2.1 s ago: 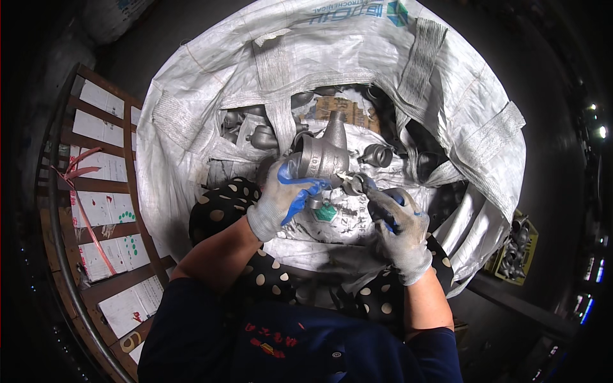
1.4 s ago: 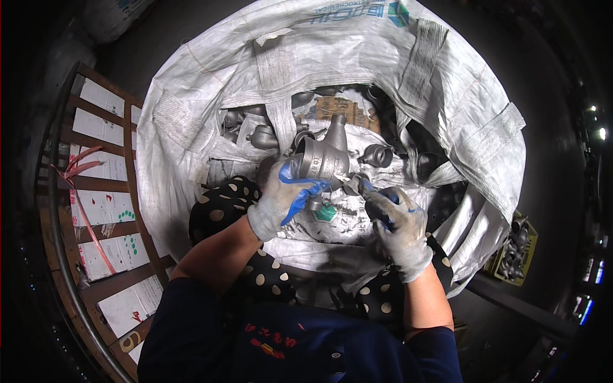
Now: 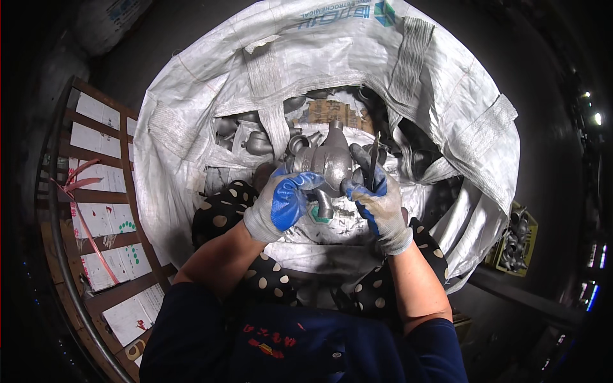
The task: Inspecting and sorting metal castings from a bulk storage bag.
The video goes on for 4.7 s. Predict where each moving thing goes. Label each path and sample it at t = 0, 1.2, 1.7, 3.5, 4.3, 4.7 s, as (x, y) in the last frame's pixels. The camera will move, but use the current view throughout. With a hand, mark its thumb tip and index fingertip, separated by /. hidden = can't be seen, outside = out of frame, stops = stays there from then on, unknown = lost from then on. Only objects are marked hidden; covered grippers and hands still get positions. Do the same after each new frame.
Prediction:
silver metal casting with two spouts: (331, 165) (329, 163) (328, 155) (316, 146) (423, 255) (424, 259)
left hand: (307, 175)/(317, 174) (303, 151)/(327, 150) (323, 179)/(334, 155) (289, 152)/(308, 138) (403, 263)/(422, 244) (404, 268)/(423, 247)
right hand: (346, 186)/(352, 154) (365, 178)/(367, 154) (370, 188)/(375, 158) (413, 355)/(414, 350) (394, 342)/(398, 338) (395, 343)/(399, 339)

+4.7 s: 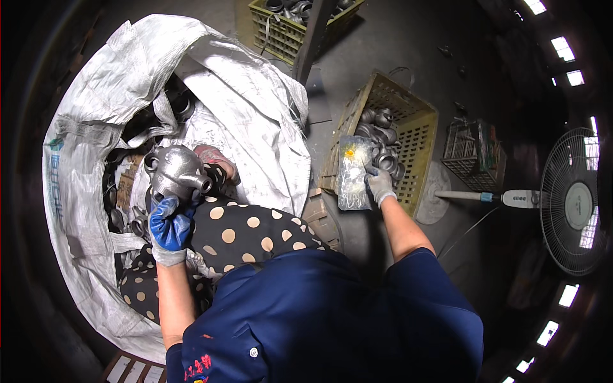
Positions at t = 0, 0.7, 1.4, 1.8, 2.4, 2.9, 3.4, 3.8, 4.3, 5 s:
silver metal casting with two spouts: (178, 172) (151, 189) (119, 240) (115, 252) (124, 252) (128, 247) (128, 251) (130, 254) (124, 276) (135, 257)
thin metal putty knife: hidden (260, 156) (125, 257) (127, 263) (143, 262) (151, 262) (160, 259) (130, 254) (138, 266) (136, 261)
left hand: (170, 204)/(168, 171) (173, 232)/(174, 219) (154, 271)/(149, 256) (154, 275)/(143, 266) (151, 274)/(132, 263) (151, 280)/(134, 261) (148, 282)/(133, 264) (167, 292)/(162, 278) (146, 294)/(137, 284) (166, 291)/(157, 277)
right hand: (368, 175)/(366, 168) (283, 172)/(264, 155) (145, 244)/(123, 247) (160, 262)/(131, 264) (172, 260)/(142, 258) (159, 265)/(159, 258) (168, 259)/(167, 254) (153, 246)/(128, 250) (158, 254)/(132, 256) (145, 249)/(134, 247)

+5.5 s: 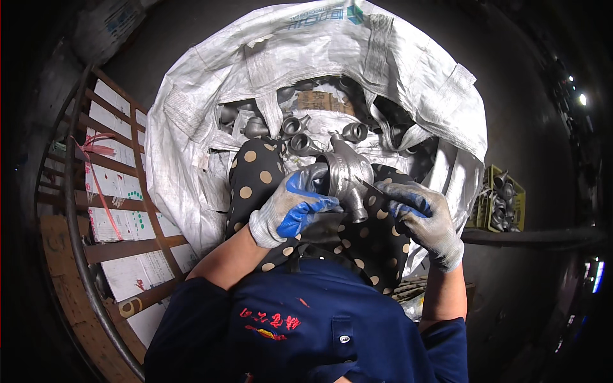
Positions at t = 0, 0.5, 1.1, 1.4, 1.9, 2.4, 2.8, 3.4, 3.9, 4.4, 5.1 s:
silver metal casting with two spouts: (348, 173) (345, 169) (353, 162) (363, 147) (371, 130) (364, 131) (358, 130) (364, 139) (365, 135) (372, 135) (361, 122)
thin metal putty knife: (375, 190) (377, 180) (385, 122) (394, 114) (407, 114) (400, 116) (399, 115) (405, 116) (402, 115) (413, 120) (411, 110)
left hand: (320, 209)/(335, 187) (328, 202)/(331, 172) (327, 156)/(336, 153) (354, 156)/(351, 138) (360, 129)/(361, 104) (344, 119)/(351, 105) (343, 129)/(349, 112) (348, 118)/(365, 89) (347, 128)/(366, 107) (340, 122)/(347, 105) (347, 127)/(343, 104)
right hand: (398, 209)/(388, 190) (395, 197)/(386, 176) (378, 125)/(356, 127) (384, 122)/(363, 121) (395, 115)/(389, 124) (391, 120)/(376, 120) (388, 118)/(377, 121) (390, 117)/(381, 116) (389, 117)/(377, 119) (395, 121)/(378, 115) (390, 114)/(379, 111)

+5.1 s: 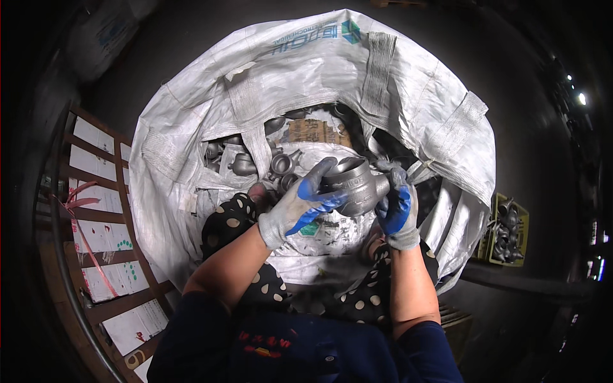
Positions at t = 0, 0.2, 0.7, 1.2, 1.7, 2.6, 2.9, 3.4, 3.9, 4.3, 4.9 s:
silver metal casting with two spouts: (355, 187) (348, 186) (354, 187) (357, 188) (370, 187) (353, 195) (350, 197) (341, 189) (338, 184) stops
thin metal putty knife: (416, 169) (412, 172) (412, 172) (412, 174) (415, 171) (388, 174) stops
left hand: (338, 197)/(335, 161) (334, 192)/(332, 158) (323, 172)/(333, 164) (331, 178)/(336, 159) (303, 168)/(324, 167) (322, 200)/(334, 176) (319, 194)/(332, 185) (317, 195)/(327, 178) (322, 194)/(333, 165) (317, 192)/(332, 163) (313, 206)/(321, 182)
right hand: (391, 176)/(378, 168) (392, 175)/(376, 167) (396, 174)/(379, 167) (400, 172)/(385, 167) (404, 172)/(391, 168) (374, 183)/(366, 188) (366, 193)/(358, 194) (364, 186)/(359, 174) (366, 184)/(355, 186) (367, 184)/(360, 186) (366, 188)/(359, 193)

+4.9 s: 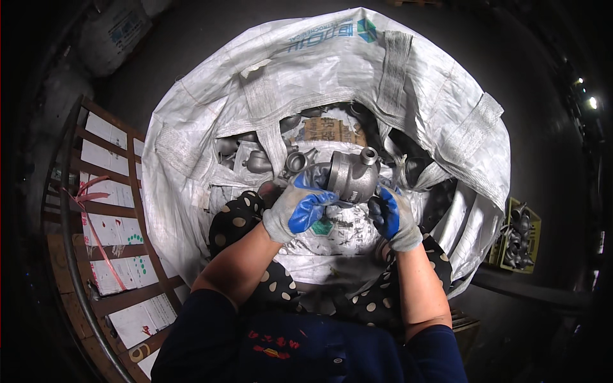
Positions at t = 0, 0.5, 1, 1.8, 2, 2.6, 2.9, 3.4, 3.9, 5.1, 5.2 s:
silver metal casting with two spouts: (352, 177) (346, 174) (349, 183) (47, 195) hidden hidden hidden hidden hidden hidden hidden
silver metal casting with two spouts: hidden hidden hidden (346, 197) (346, 197) (346, 197) (344, 199) (348, 185) (356, 181) (346, 166) (339, 166)
thin metal putty knife: (398, 172) (400, 172) (413, 168) (392, 172) (384, 160) (410, 158) (415, 162) (413, 155) (420, 164) (403, 155) (395, 156)
left hand: (326, 204)/(336, 180) (325, 188)/(336, 163) (340, 194)/(354, 176) (55, 196)/(53, 188) (48, 234)/(47, 244) (336, 181)/(338, 165) (342, 212)/(350, 206) (336, 176)/(344, 169) (318, 166)/(325, 149) (322, 157)/(318, 136) (326, 159)/(313, 132)
right hand: (381, 187)/(374, 193) (378, 188)/(366, 178) (394, 176)/(379, 165) (392, 185)/(375, 179) (383, 176)/(372, 165) (405, 175)/(391, 163) (410, 176)/(395, 168) (401, 174)/(398, 164) (399, 172)/(387, 165) (389, 182)/(387, 179) (380, 181)/(377, 176)

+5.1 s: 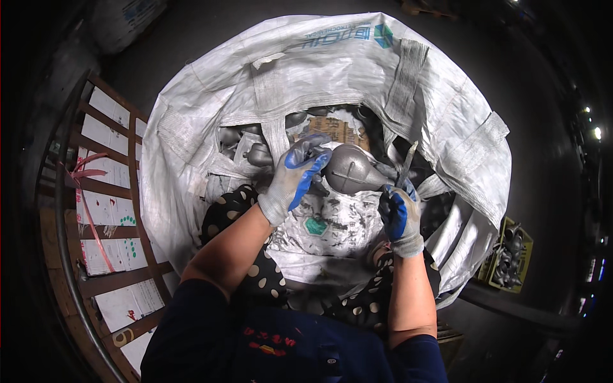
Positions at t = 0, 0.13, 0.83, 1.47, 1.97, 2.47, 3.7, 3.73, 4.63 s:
silver metal casting with two spouts: (350, 169) (342, 168) (344, 170) (343, 176) (340, 166) (334, 173) (336, 167) (336, 167) (296, 171)
thin metal putty knife: (407, 165) (399, 164) (405, 163) (404, 163) (404, 166) (380, 182) (367, 174) (366, 173) (351, 168)
left hand: (326, 158)/(325, 137) (330, 160)/(319, 132) (312, 146)/(322, 142) (316, 149)/(323, 151) (304, 152)/(320, 151) (314, 158)/(333, 159) (298, 145)/(314, 143) (298, 143)/(314, 144) (269, 158)/(267, 144)
right hand: (391, 190)/(389, 186) (382, 188)/(379, 182) (390, 181)/(383, 184) (391, 178)/(382, 182) (387, 181)/(377, 178) (359, 196)/(370, 182) (366, 186)/(357, 182) (366, 186)/(356, 182) (357, 181)/(340, 187)

